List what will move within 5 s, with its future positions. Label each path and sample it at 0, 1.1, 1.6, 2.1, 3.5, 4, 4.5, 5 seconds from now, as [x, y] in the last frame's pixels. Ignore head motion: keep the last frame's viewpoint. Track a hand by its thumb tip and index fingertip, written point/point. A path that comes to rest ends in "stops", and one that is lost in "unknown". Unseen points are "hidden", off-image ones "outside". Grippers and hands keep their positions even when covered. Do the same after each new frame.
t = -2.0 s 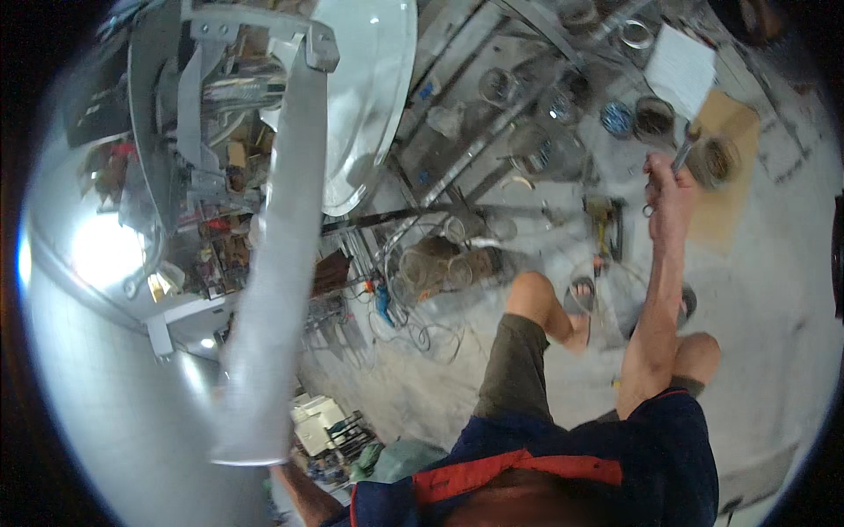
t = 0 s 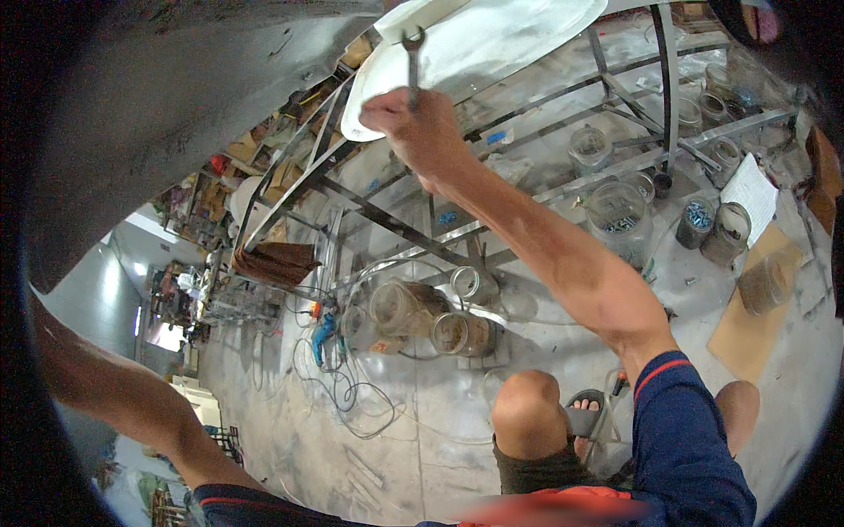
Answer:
silver combination wrench: [414, 76] [362, 64] [371, 82] [369, 81] hidden hidden hidden hidden
right hand: [364, 118]/[363, 113] [317, 78]/[330, 86] [351, 80]/[347, 111] [350, 78]/[345, 97] [772, 368]/[761, 380] unknown

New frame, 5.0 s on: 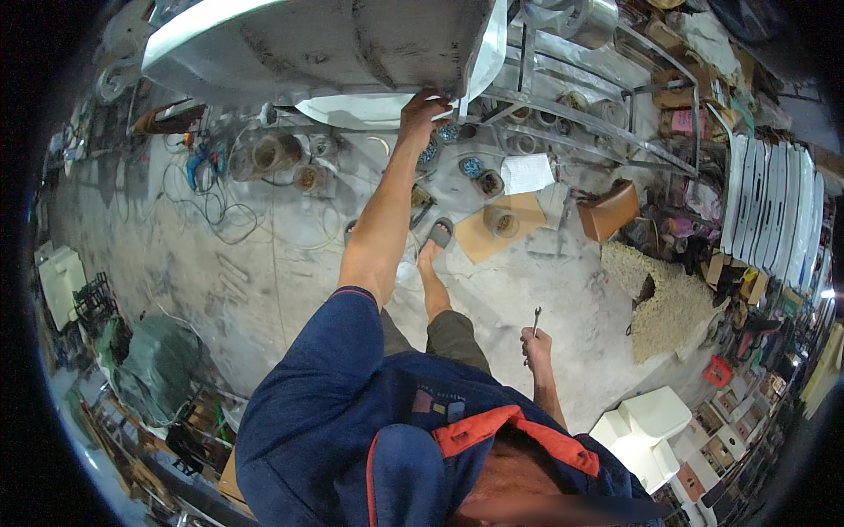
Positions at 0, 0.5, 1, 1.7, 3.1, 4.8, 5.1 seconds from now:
silver combination wrench: [533, 332] [514, 283] [459, 170] [458, 121] [444, 133] [289, 136] [292, 136]
left hand: [442, 101]/[442, 93] [442, 100]/[439, 102] [448, 102]/[446, 107] [450, 99]/[451, 96] [271, 27]/outside outside outside
right hand: [525, 331]/[523, 333] [509, 285]/[504, 286] [459, 185]/[456, 182] [458, 130]/[462, 127] [435, 134]/[439, 142] [288, 136]/[286, 147] [290, 133]/[288, 143]

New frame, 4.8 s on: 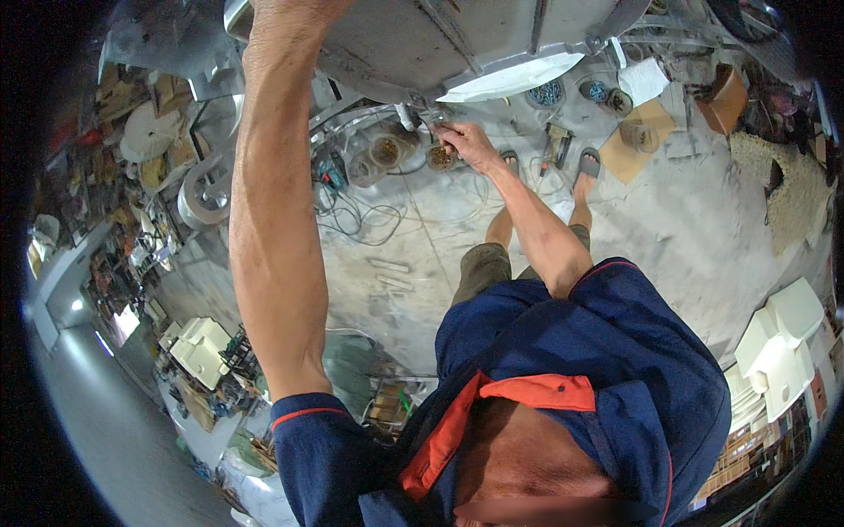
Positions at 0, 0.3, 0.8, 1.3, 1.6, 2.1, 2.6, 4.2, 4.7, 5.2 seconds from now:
silver combination wrench: [437, 130] [437, 129] [437, 122] [438, 121] [438, 120] [440, 123] [413, 110] [509, 274] [321, 246] [197, 265]
left hand: outside outside outside outside outside outside outside [328, 412]/[330, 397] unknown
right hand: [436, 131]/[437, 142] [435, 127]/[435, 137] [434, 126]/[433, 134] [435, 124]/[431, 127] [433, 124]/[428, 124] [430, 125]/[431, 134] [420, 101]/[423, 102] [509, 272]/[508, 273] [320, 247]/[324, 250] [197, 269]/[199, 264]

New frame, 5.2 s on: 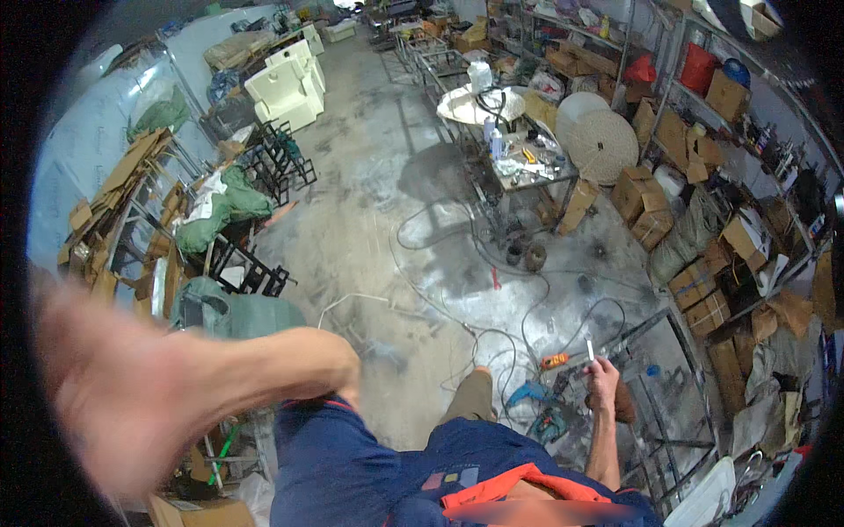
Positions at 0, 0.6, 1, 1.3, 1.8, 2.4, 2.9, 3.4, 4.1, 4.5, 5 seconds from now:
silver combination wrench: [592, 356] [518, 212] [492, 174] [492, 192] [506, 200] [518, 179] [526, 180] hidden hidden hidden hidden
right hand: [594, 362]/[591, 359] [523, 223]/[529, 215] [537, 208]/[543, 200] [534, 223]/[539, 211] [545, 271]/[544, 269] [534, 315]/[536, 320] [489, 297]/[488, 303] [484, 258]/[489, 264] [413, 416]/[410, 420] [429, 464]/[428, 463] outside

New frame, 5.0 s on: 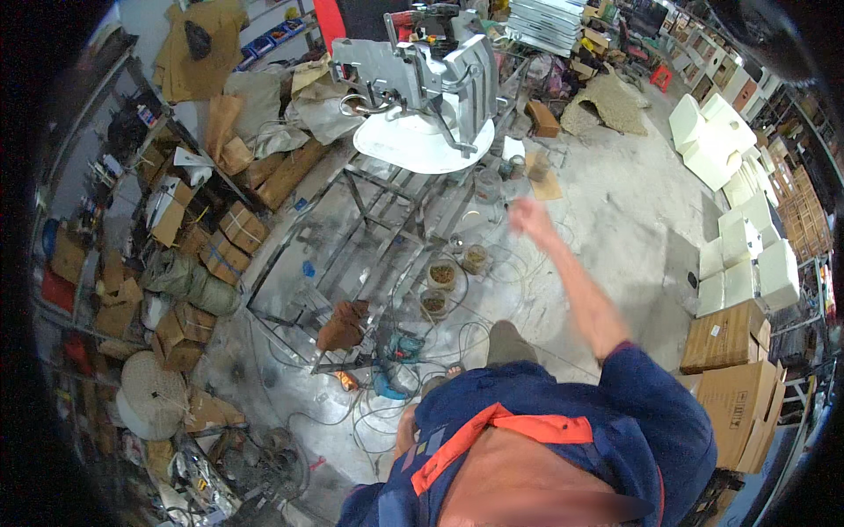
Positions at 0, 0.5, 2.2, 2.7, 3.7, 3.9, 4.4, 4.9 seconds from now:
red cordless drill: [404, 24] [404, 24] [381, 503] outside hidden hidden hidden outside
left hand: [421, 400]/[426, 407] [467, 396]/[470, 397] unknown
right hand: [511, 214]/[512, 206] [412, 19]/[410, 5] [369, 492]/[344, 482] outside outside outside outside outside

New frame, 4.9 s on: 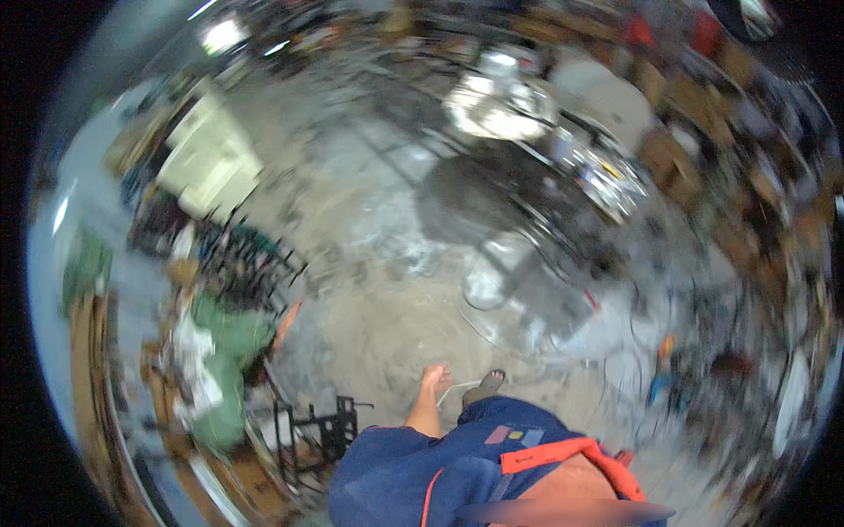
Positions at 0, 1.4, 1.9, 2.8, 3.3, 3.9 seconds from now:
red cordless drill: [622, 460] [566, 288] [524, 265] [527, 258] stops
left hand: [443, 362]/[445, 363] [547, 287]/[541, 292] [510, 261]/[504, 265] [599, 317]/[599, 320] [658, 234]/[655, 238] [659, 193]/[658, 198]
right hand: [608, 453]/[624, 450] [544, 463]/[553, 465] [555, 461]/[561, 469] [627, 432]/[620, 435] [748, 279]/[748, 284] [711, 184]/[709, 186]

